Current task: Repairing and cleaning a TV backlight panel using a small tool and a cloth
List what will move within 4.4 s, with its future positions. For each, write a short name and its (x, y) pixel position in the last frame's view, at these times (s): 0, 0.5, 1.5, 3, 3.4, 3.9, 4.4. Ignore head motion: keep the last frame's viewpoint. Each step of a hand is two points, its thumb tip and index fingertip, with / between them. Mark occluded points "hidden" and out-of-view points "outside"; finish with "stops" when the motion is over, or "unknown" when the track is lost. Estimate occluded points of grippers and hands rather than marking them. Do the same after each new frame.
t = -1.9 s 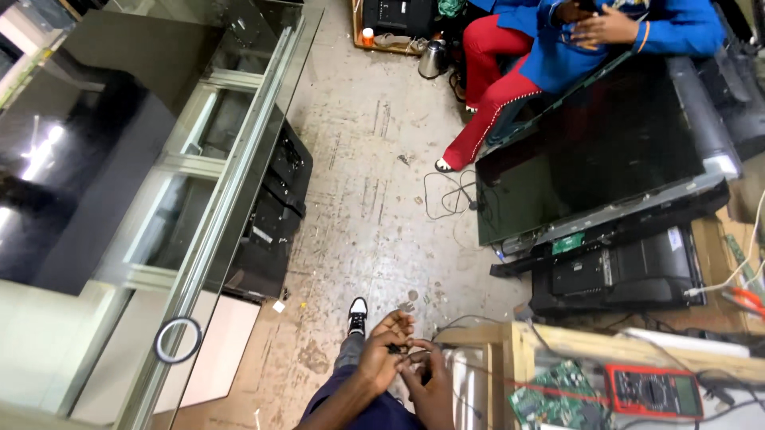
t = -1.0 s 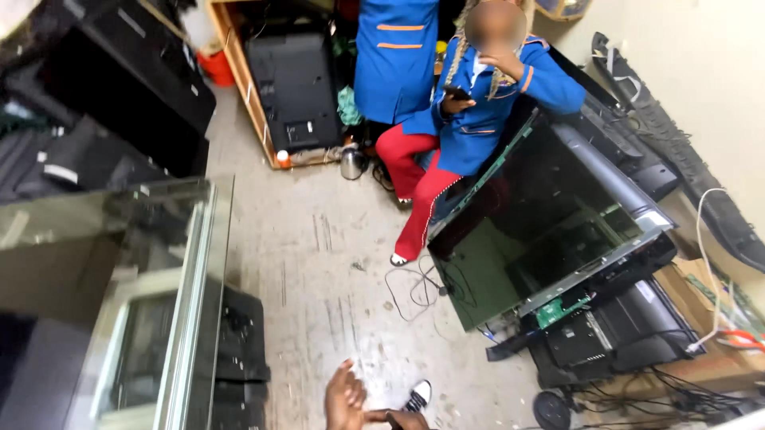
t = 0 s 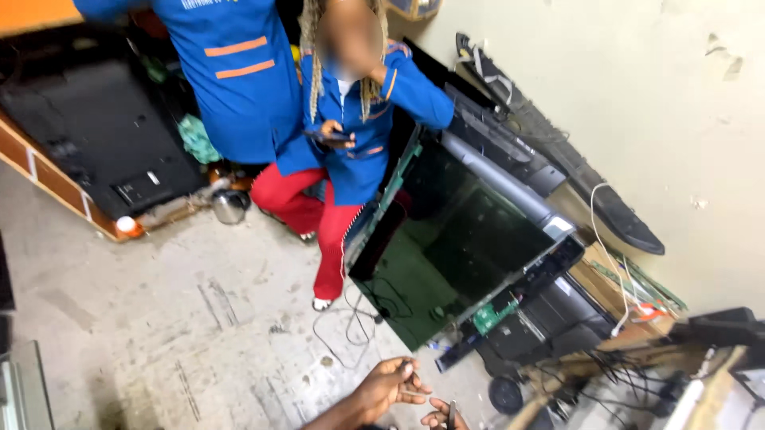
small black hand tool: (452, 416) (469, 425) outside hidden hidden hidden hidden
left hand: (412, 368)/(417, 370) (424, 409)/(429, 422) (408, 379)/(397, 380) (519, 342)/(514, 346) (543, 329)/(548, 332) (528, 400)/(518, 399) (491, 391)/(483, 394)
right hand: (435, 421)/(433, 399) outside outside (644, 375)/(660, 364) (536, 354)/(539, 329) (547, 391)/(555, 385) outside

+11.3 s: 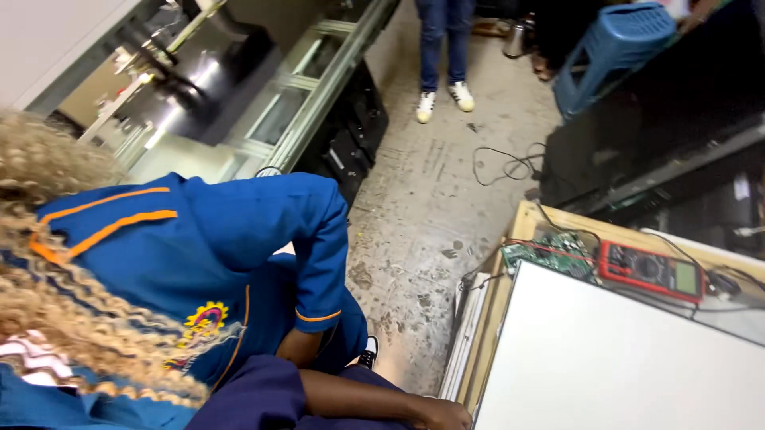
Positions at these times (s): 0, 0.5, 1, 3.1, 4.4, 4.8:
white TV backlight panel: (628, 364) (577, 337) outside (271, 185) (207, 267) (197, 259)
left hand: outside/(458, 425) outside outside (225, 325)/(252, 329) (191, 385)/(209, 381) (172, 371)/(195, 368)

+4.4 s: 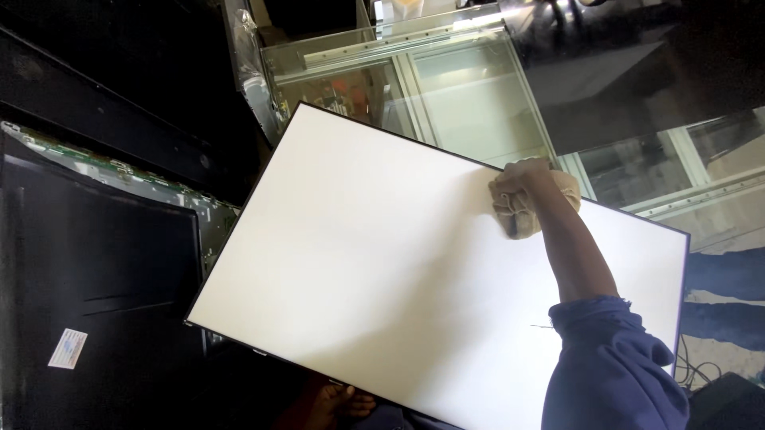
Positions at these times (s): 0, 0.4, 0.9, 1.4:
white TV backlight panel: (436, 275) (436, 258) (445, 262) (417, 227)
beige cleaning cloth: (528, 204) (527, 196) (518, 165) (265, 207)
left hand: (353, 388)/(365, 394) (356, 371)/(370, 381) (362, 368)/(371, 369) (364, 372)/(369, 369)
right hand: (488, 186)/(506, 180) (490, 176)/(507, 177) (526, 135)/(526, 141) (271, 217)/(261, 204)

